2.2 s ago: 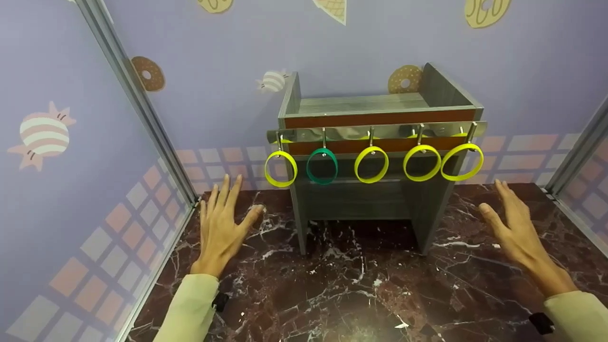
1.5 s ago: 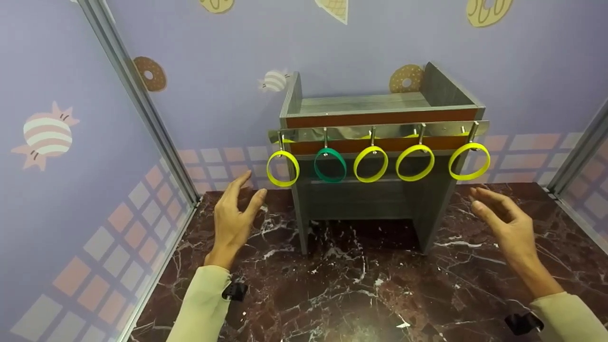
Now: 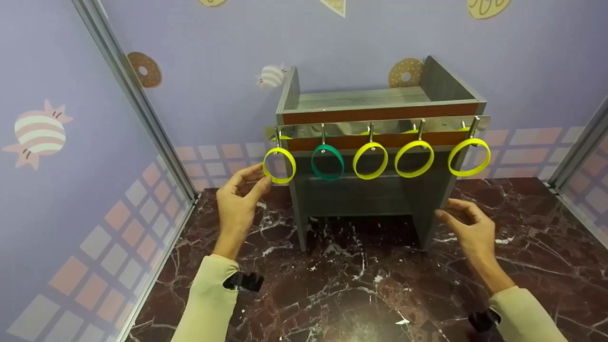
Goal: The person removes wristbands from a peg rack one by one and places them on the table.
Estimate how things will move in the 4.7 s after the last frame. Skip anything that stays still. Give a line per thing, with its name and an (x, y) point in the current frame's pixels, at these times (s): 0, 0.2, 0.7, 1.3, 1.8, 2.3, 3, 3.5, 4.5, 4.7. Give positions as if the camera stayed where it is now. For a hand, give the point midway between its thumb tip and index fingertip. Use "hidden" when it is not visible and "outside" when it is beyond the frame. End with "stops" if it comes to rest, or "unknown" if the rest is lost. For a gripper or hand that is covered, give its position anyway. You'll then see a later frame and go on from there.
yellow wristband: (279, 165) (279, 165) (279, 164) (285, 161) (277, 160) (268, 186) (274, 223) (283, 241) (286, 251) (289, 253)
left hand: (264, 169) (263, 169) (267, 171) (266, 163) (257, 163) (248, 188) (257, 223) (266, 238) (267, 247) (268, 243)

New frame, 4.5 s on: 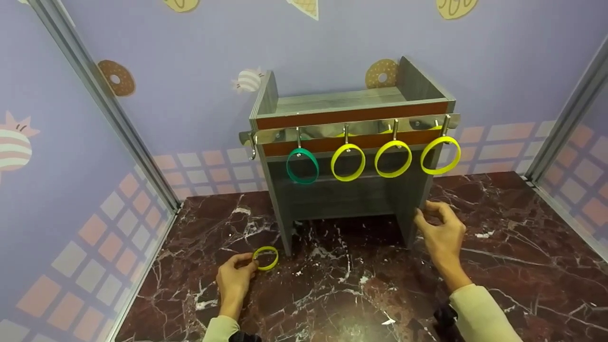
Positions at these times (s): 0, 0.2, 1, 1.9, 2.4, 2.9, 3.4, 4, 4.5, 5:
green wristband: (302, 166) (302, 166) (302, 166) (303, 168) (299, 165) (294, 160) (278, 174) (258, 205) (241, 221) (235, 234)
left hand: (252, 254) (252, 250) (274, 205) (289, 169) (284, 162) (278, 158) (261, 172) (243, 203) (227, 219) (221, 232)

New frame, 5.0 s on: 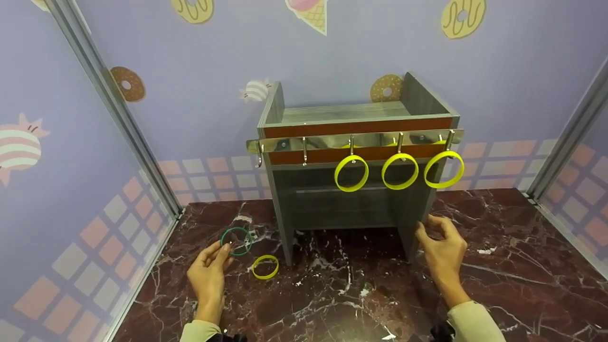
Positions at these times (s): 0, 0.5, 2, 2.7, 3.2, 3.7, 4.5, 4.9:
green wristband: (237, 241) (235, 260) (238, 268) stops
left hand: (222, 239) (221, 256) (229, 259) (259, 229) (270, 219) (279, 218) stops

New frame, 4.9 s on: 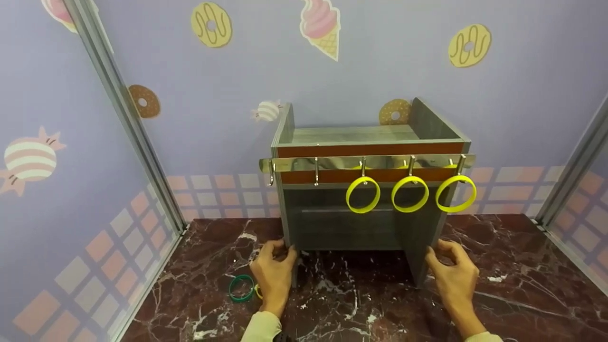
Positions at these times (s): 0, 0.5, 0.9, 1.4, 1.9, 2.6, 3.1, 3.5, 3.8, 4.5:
yellow wristband: (456, 194) (456, 194) (456, 194) (455, 193) (467, 191) (490, 209) (469, 244) (455, 264) (444, 277) (441, 293)
right hand: (427, 241) (436, 234) (465, 207) (464, 195) (482, 184) (506, 206) (483, 240) (463, 257) (453, 267) (446, 283)

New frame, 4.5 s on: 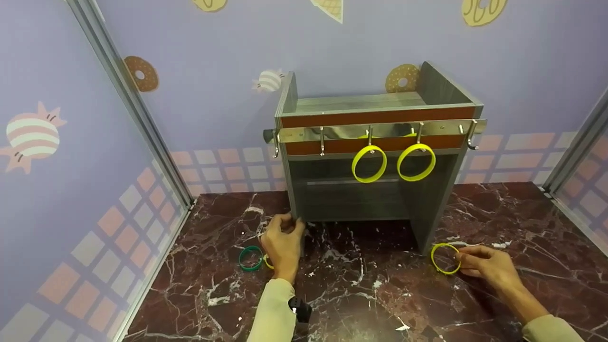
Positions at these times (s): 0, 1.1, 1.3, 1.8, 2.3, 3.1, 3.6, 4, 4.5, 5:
yellow wristband: (416, 162) (416, 162) (416, 162) (416, 162) (416, 162) (421, 161) (429, 157) (443, 157) (471, 173) (481, 200)
right hand: (450, 250) (469, 213) (465, 204) (444, 187) (426, 171) (428, 159) (438, 155) (453, 156) (480, 173) (490, 199)

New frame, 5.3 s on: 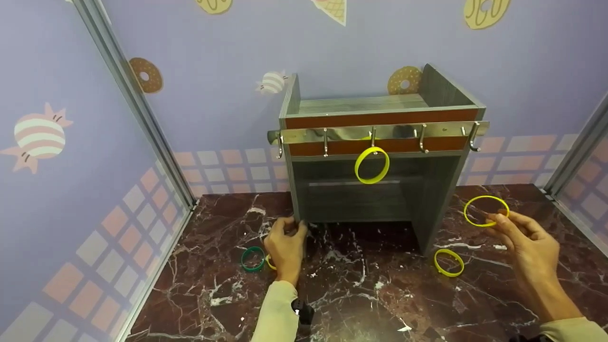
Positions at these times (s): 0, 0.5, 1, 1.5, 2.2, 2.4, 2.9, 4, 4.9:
yellow wristband: (486, 211) (481, 234) (479, 251) (479, 259) stops
right hand: (494, 211) (489, 231) (483, 246) (483, 256) (488, 247) (482, 240) (459, 223) (398, 186) (380, 169)

